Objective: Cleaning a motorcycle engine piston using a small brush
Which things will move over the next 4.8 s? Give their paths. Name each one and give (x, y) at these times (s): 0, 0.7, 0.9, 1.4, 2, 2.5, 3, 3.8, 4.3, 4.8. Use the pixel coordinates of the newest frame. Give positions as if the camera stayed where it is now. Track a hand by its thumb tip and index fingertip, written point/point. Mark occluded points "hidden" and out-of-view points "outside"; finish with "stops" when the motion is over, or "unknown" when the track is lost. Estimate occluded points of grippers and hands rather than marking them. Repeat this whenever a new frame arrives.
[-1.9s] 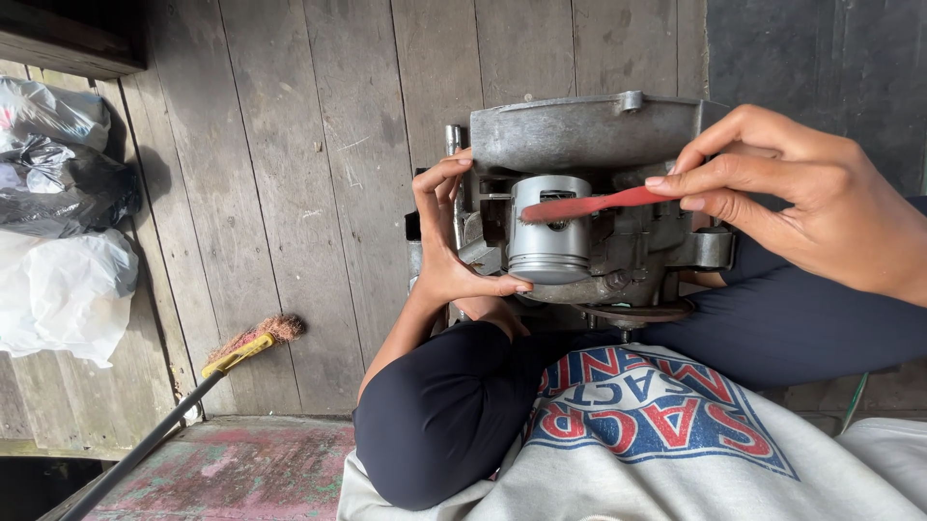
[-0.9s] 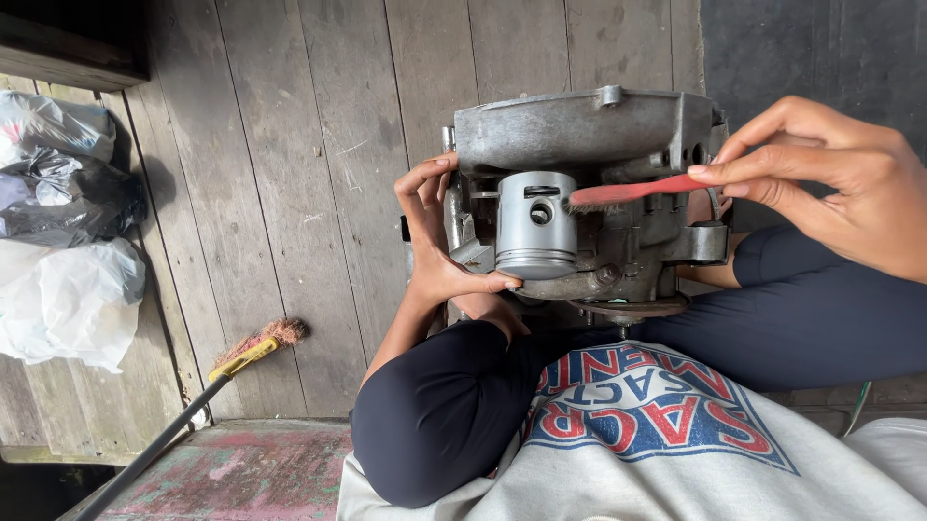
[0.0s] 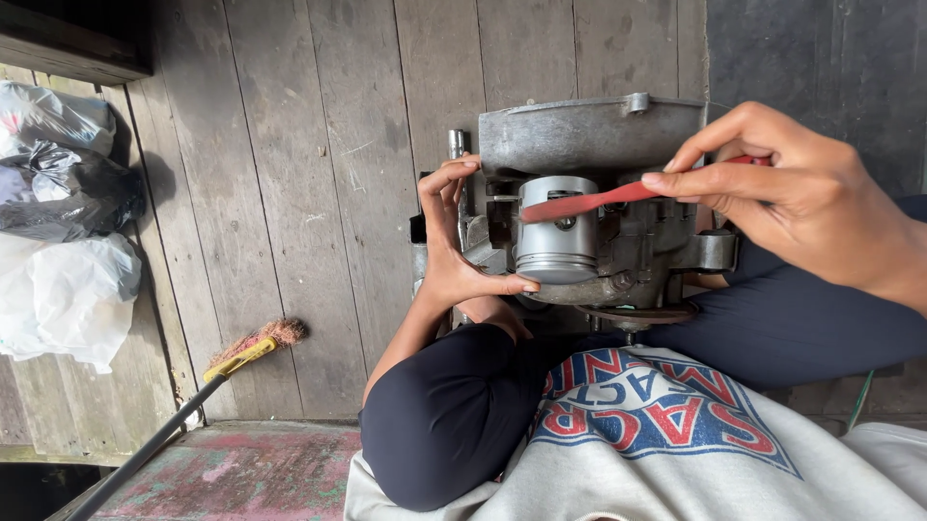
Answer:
small red brush: (634, 191) (678, 190) (653, 223) (662, 160) (702, 134) (651, 195) (665, 150) (678, 142) (648, 183) hidden
left hand: (536, 281)/(469, 168) (532, 277)/(459, 164) (530, 279)/(459, 163) (542, 283)/(470, 166) (541, 285)/(467, 166) (536, 285)/(475, 165) (528, 292)/(469, 169) (473, 451)/(682, 484) outside (622, 391)/(668, 271)
right hand: (698, 199)/(661, 188) (746, 194)/(708, 178) (718, 220)/(681, 213) (718, 159)/(692, 160) (734, 122)/(726, 139) (728, 165)/(680, 176) (729, 143)/(690, 139) (728, 143)/(702, 129) (706, 174)/(670, 172) (700, 175)/(659, 173)

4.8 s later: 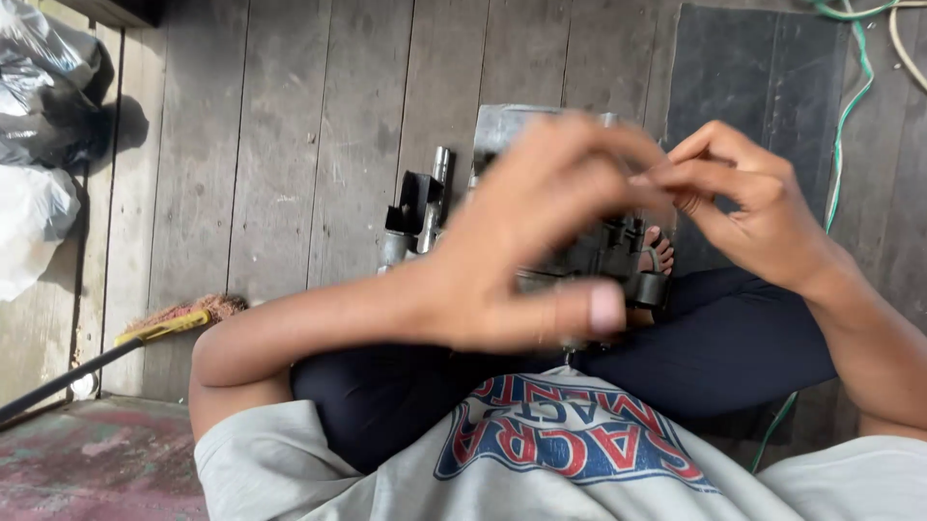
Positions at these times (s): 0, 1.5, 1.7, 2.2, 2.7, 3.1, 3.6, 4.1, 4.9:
small red brush: hidden (622, 179) (619, 178) (609, 192) (616, 153) (610, 166) (595, 189) (614, 152) (590, 197)
left hand: (608, 300)/(654, 221) (556, 257)/(523, 133) (556, 259)/(522, 130) (546, 254)/(519, 128) (546, 252)/(516, 122) (545, 250)/(517, 125) (544, 252)/(517, 127) (539, 256)/(521, 127) (515, 272)/(513, 180)
right hand: (671, 194)/(639, 182) (648, 179)/(636, 171) (646, 170)/(636, 167) (646, 186)/(621, 182) (649, 153)/(629, 147) (643, 168)/(617, 161) (636, 182)/(611, 178) (656, 166)/(626, 151) (635, 209)/(614, 190)

